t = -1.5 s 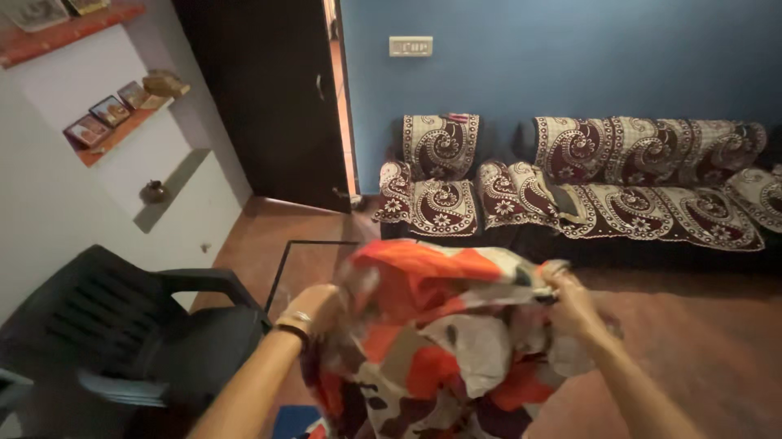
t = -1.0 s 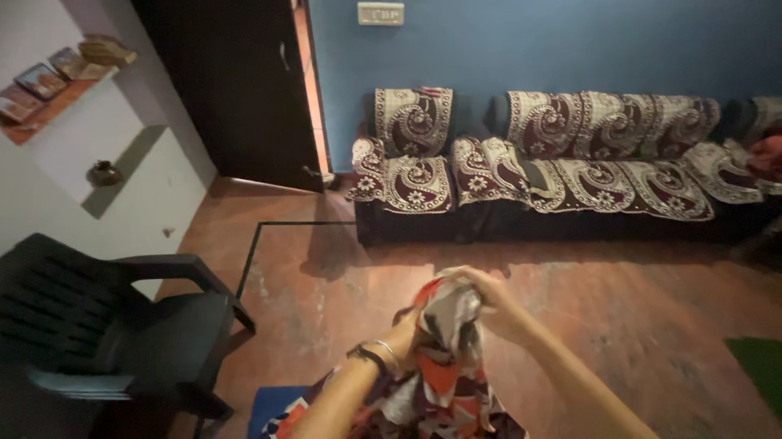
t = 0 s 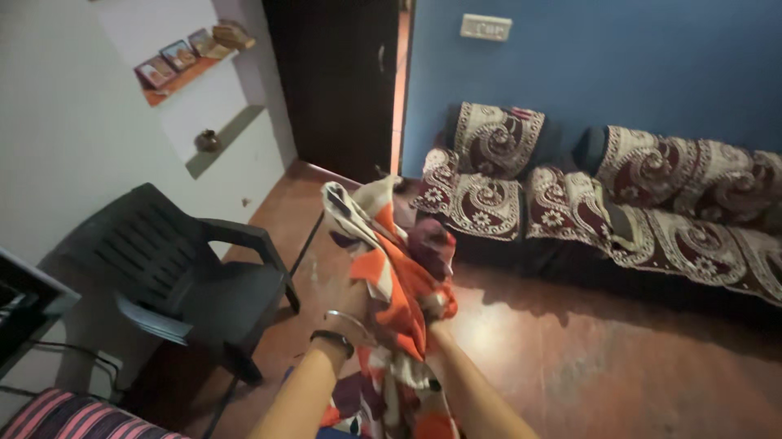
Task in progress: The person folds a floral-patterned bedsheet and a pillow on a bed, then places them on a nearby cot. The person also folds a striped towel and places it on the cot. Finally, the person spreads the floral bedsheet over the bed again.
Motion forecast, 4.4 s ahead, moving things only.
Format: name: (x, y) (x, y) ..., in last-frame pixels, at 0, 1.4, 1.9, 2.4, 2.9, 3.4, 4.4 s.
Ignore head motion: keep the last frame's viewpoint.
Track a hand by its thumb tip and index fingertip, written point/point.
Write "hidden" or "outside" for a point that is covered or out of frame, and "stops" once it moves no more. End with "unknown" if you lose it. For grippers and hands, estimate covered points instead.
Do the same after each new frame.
orange and purple floral bedsheet: (393, 311) (375, 257) (412, 297) (434, 390) (481, 291) (470, 336) (469, 377)
left hand: (364, 265)/(377, 265) (353, 226)/(349, 212) (326, 246)/(334, 237) (317, 362)/(312, 354) (360, 246)/(357, 229) (361, 235)/(361, 216) (317, 241)/(320, 233)
right hand: (409, 298)/(401, 290) (367, 225)/(365, 218) (411, 324)/(416, 317) (513, 354)/(522, 351) (609, 289)/(616, 286) (620, 327)/(629, 318) (679, 377)/(697, 368)

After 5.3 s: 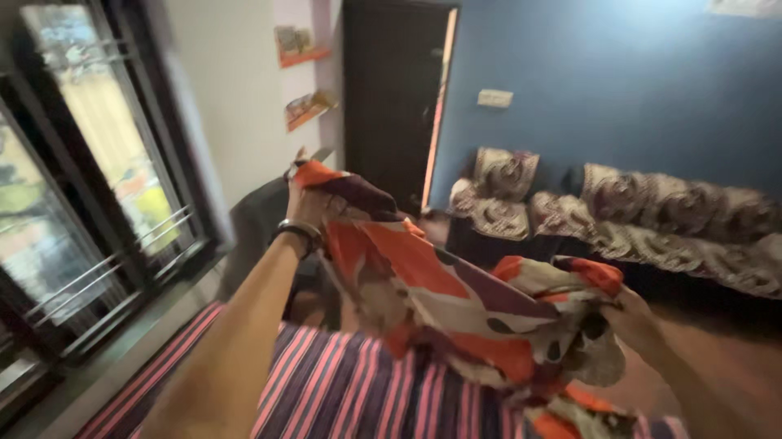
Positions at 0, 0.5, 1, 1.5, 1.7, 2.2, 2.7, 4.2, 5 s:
orange and purple floral bedsheet: (464, 305) (398, 374) outside outside outside outside outside outside outside
left hand: (340, 194)/(337, 190) (258, 177)/(261, 173) outside outside unknown
right hand: (603, 308)/(592, 281) (541, 368)/(532, 340) (455, 392)/(432, 360) outside/(179, 412) outside outside outside outside outside

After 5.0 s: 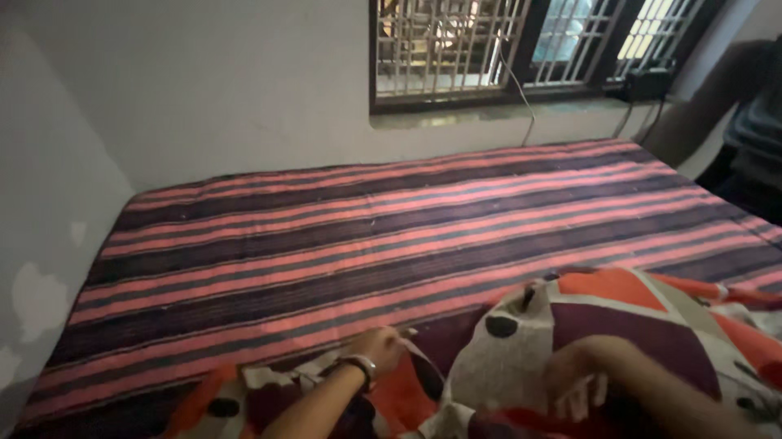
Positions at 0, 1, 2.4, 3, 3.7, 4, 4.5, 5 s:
orange and purple floral bedsheet: (525, 372) (543, 357) (453, 333) (481, 385) (399, 395) (324, 365) (301, 291) (361, 307)
left hand: (405, 358)/(405, 343) (385, 397)/(392, 399) (338, 294)/(341, 288) (331, 355)/(329, 342) (324, 283)/(324, 279) (230, 227)/(239, 229) (131, 222)/(111, 203) (307, 284)/(318, 277)
right hand: (553, 405)/(556, 413) (483, 397)/(451, 388) (484, 230)/(478, 235) (484, 383)/(491, 385) (378, 331)/(373, 312) (326, 310)/(324, 311) (289, 203)/(288, 207) (378, 203)/(370, 220)

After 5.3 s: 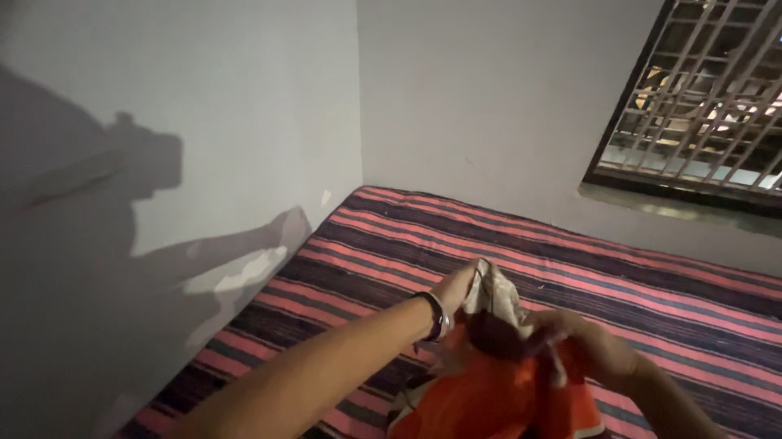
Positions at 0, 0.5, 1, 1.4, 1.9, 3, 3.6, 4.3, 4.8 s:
orange and purple floral bedsheet: (495, 384) (441, 373) (419, 347) (465, 408) outside outside (622, 394) (775, 326) (669, 304)
left hand: (484, 263)/(506, 287) (426, 293)/(410, 289) (363, 282)/(348, 256) (389, 369)/(392, 343) (399, 432)/(395, 416) (487, 330)/(487, 331) (528, 245)/(527, 236) (516, 173)/(522, 170) (467, 168)/(460, 179)
right hand: (553, 324)/(531, 326) (469, 333)/(476, 340) (459, 223)/(458, 207) (470, 328)/(454, 314) (498, 426)/(502, 406) outside/(578, 395) outside outside outside

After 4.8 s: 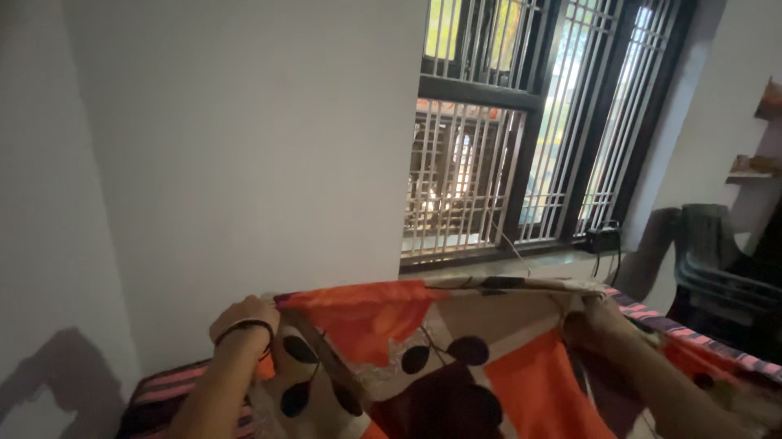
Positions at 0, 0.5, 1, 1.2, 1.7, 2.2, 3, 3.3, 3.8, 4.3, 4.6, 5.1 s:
orange and purple floral bedsheet: (458, 372) (435, 382) (283, 352) (267, 371) (255, 426) outside (297, 433) (288, 424) (289, 425) outside outside outside
left hand: (264, 305)/(257, 318) (243, 295)/(253, 293) (84, 303)/(76, 275) (69, 367)/(73, 335) outside outside (146, 401)/(130, 419) (138, 347)/(116, 355) outside outside outside (201, 400)/(203, 396)
right hand: (568, 311)/(572, 302) (539, 264)/(524, 238) (395, 242)/(389, 223) (360, 265)/(366, 260) (352, 346)/(346, 342) (371, 381)/(376, 384) (375, 341)/(380, 339) (373, 331)/(375, 329) (310, 404)/(299, 378) outside outside/(240, 425) (312, 399)/(300, 381)

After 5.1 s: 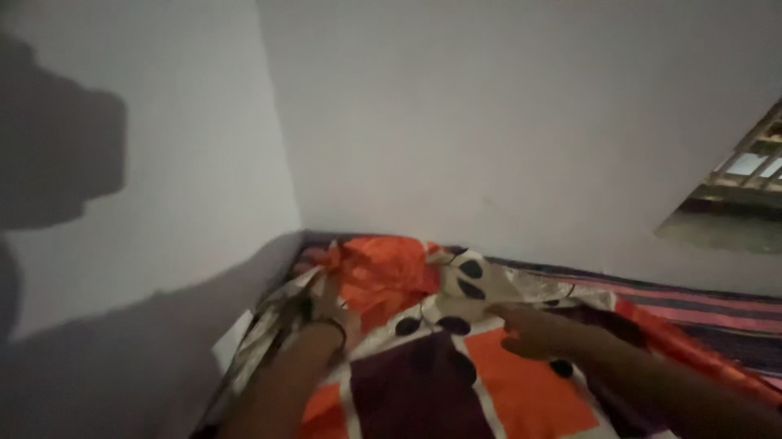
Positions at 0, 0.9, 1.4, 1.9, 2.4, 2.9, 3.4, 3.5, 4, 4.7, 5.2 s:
orange and purple floral bedsheet: (458, 360) (467, 364) (457, 346) (460, 348) (458, 344) (451, 336) (446, 325) (446, 326) (437, 329) (430, 328) (439, 334)
left hand: (382, 298)/(383, 290) (390, 350)/(389, 353) (333, 317)/(325, 285) (312, 289)/(306, 275) (340, 279)/(326, 282) (295, 254)/(273, 250) (322, 266)/(290, 244) (316, 272)/(297, 253) (313, 275)/(305, 267) (287, 245)/(275, 238) (283, 243)/(302, 263)
right hand: (506, 345)/(492, 312) (589, 322)/(593, 319) (545, 307)/(551, 304) (628, 284)/(643, 284) (566, 290)/(572, 306) (580, 283)/(592, 280) (549, 273)/(561, 264) (555, 275)/(565, 275) (559, 268)/(562, 261) (560, 279)/(586, 279) (547, 273)/(562, 278)

